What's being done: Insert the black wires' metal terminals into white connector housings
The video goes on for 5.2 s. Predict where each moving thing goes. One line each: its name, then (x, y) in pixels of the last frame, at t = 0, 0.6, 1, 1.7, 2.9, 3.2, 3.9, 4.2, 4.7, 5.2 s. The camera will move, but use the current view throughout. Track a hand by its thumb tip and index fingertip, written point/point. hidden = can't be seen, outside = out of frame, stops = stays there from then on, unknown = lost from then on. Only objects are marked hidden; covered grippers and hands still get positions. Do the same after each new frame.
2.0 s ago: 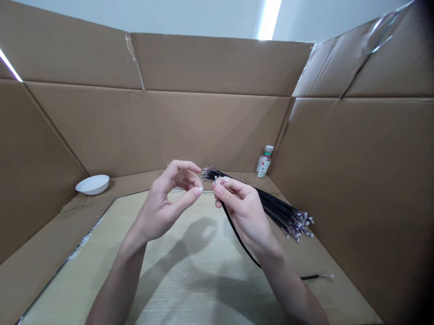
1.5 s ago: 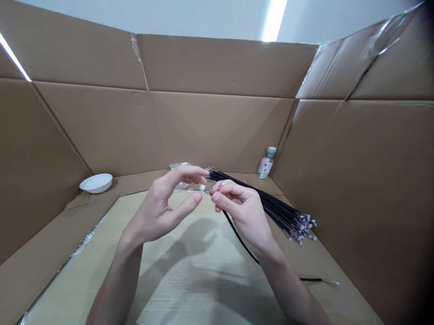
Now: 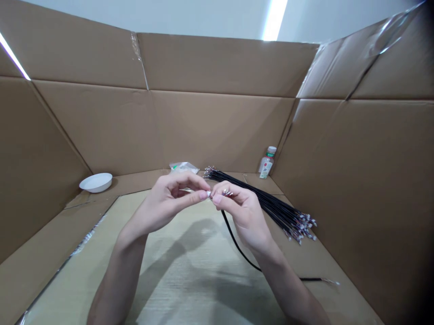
black cable with metal terminals: (243, 255) (246, 258) (247, 256) (237, 237) (250, 248) (249, 248) (256, 250) stops
white connector housing: (209, 193) (213, 197) (214, 197) (210, 194) (198, 205) (197, 207) (197, 217) (193, 222) (190, 223) (187, 223)
left hand: (210, 194)/(209, 190) (215, 196)/(200, 179) (217, 196)/(201, 181) (214, 191)/(191, 179) (197, 203)/(215, 183) (193, 208)/(216, 193) (204, 213)/(209, 207) (203, 213)/(210, 207) (200, 208)/(208, 209) (194, 195)/(211, 204)
right hand: (211, 196)/(219, 207) (215, 201)/(221, 209) (216, 200)/(222, 209) (212, 195)/(215, 203) (203, 208)/(208, 212) (203, 212)/(206, 214) (198, 224)/(204, 225) (197, 229)/(204, 227) (195, 232)/(203, 227) (196, 235)/(211, 206)

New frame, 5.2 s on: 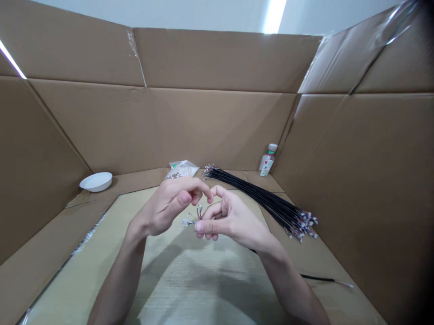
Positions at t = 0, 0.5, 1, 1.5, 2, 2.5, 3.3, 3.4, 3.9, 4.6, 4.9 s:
black cable with metal terminals: (254, 252) (256, 251) (257, 249) (256, 250) (257, 252) (250, 247) (241, 234) (307, 275) (298, 269) (233, 226) (233, 227)
white connector housing: (185, 222) (187, 219) (193, 211) (199, 202) (203, 195) (208, 196) (210, 196) (211, 196) (211, 195) (204, 193) (203, 195)
left hand: (191, 194)/(210, 202) (183, 199)/(203, 206) (189, 187)/(199, 207) (197, 195)/(199, 202) (201, 193)/(199, 198) (209, 189)/(201, 204) (211, 192)/(204, 204) (211, 192)/(204, 204) (214, 191)/(207, 201) (206, 186)/(212, 182) (205, 188)/(213, 191)
right hand: (193, 235)/(209, 204) (195, 234)/(215, 202) (199, 226)/(221, 202) (199, 211)/(208, 205) (207, 196)/(212, 202) (213, 199)/(217, 206) (215, 198)/(218, 206) (215, 198)/(218, 206) (214, 198)/(215, 204) (204, 199)/(208, 200) (201, 203)/(207, 202)

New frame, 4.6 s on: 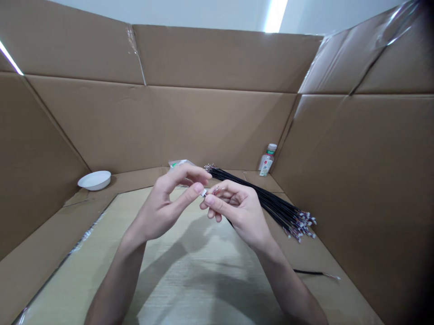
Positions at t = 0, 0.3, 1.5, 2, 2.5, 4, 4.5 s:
black cable with metal terminals: (232, 226) (232, 227) (244, 247) (245, 248) (234, 226) (288, 263) (286, 261)
left hand: (205, 185)/(211, 181) (204, 187)/(212, 191) (201, 194)/(204, 193) (201, 195)/(205, 194) (204, 190)/(206, 189) (212, 189)/(192, 181) (209, 190)/(193, 183)
right hand: (203, 199)/(208, 199) (200, 203)/(206, 202) (202, 196)/(204, 200) (203, 195)/(205, 199) (213, 189)/(214, 195) (216, 191)/(217, 198) (212, 192)/(213, 195)

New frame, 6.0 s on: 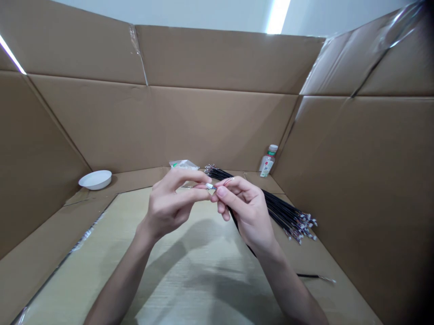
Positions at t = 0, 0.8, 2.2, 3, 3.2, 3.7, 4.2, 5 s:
black cable with metal terminals: (250, 250) (236, 220) (236, 221) (235, 220) (235, 220) (236, 221) (277, 250) (284, 268)
left hand: (197, 188)/(210, 199) (192, 185)/(205, 185) (196, 185)/(204, 188) (196, 186)/(203, 188) (197, 185)/(204, 187) (197, 190)/(206, 194) (202, 189)/(210, 188) (201, 188)/(200, 188)
right hand: (217, 188)/(217, 190) (215, 189)/(215, 189) (215, 189)/(215, 190) (218, 186)/(218, 189) (218, 186)/(217, 188) (219, 184)/(217, 188) (210, 191)/(212, 194) (204, 195)/(202, 199)

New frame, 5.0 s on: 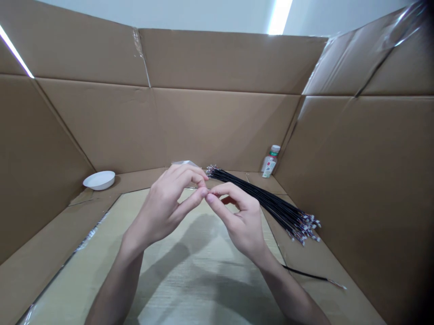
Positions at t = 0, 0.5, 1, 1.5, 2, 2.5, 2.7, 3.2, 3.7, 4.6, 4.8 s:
black cable with metal terminals: (288, 268) (237, 225) (315, 274) (320, 272) (321, 272) (320, 272) (319, 274) (310, 272) (301, 267) (297, 263) (297, 264)
white connector housing: hidden (212, 193) (218, 194) (224, 194) (225, 193) (225, 193) (224, 191) stops
left hand: (204, 189)/(203, 189) (211, 192)/(215, 194) (218, 196)/(221, 191) (225, 194)/(227, 189) (227, 196)/(229, 189) (226, 192)/(227, 188) (226, 191)/(226, 188) stops
right hand: (208, 195)/(205, 199) (217, 193)/(217, 202) (228, 203)/(231, 214) (229, 201)/(235, 212) (231, 201)/(234, 213) (232, 199)/(234, 210) (230, 198)/(231, 209) (228, 193)/(228, 205) (226, 194)/(225, 204) (232, 191)/(228, 202) (233, 191)/(228, 203)

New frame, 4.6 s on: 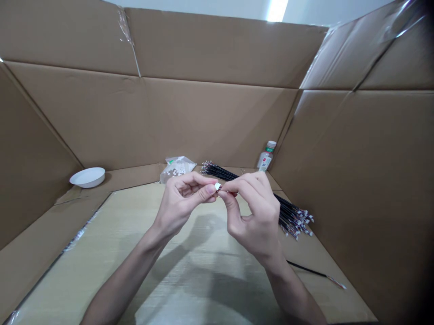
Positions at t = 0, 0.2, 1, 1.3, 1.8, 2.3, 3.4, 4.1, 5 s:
black cable with metal terminals: (295, 265) (295, 265) (251, 235) (251, 236) (251, 244) (252, 244) (290, 271) (291, 271) (299, 272)
white connector housing: (217, 186) (218, 187) (217, 175) (215, 176) (211, 178) (207, 177) hidden (203, 183) (208, 187)
left hand: (220, 187)/(218, 185) (221, 188)/(219, 186) (205, 178)/(210, 165) (204, 182)/(211, 181) (198, 182)/(209, 184) (206, 195)/(212, 197) (195, 184)/(200, 186) (204, 186)/(209, 183) (210, 187)/(211, 191)
right hand: (228, 188)/(223, 200) (229, 189)/(223, 201) (220, 183)/(223, 181) (218, 185)/(221, 182) (212, 191)/(216, 186) (210, 189)/(214, 189) (203, 189)/(205, 190) (209, 190)/(211, 194) (218, 195)/(218, 200)

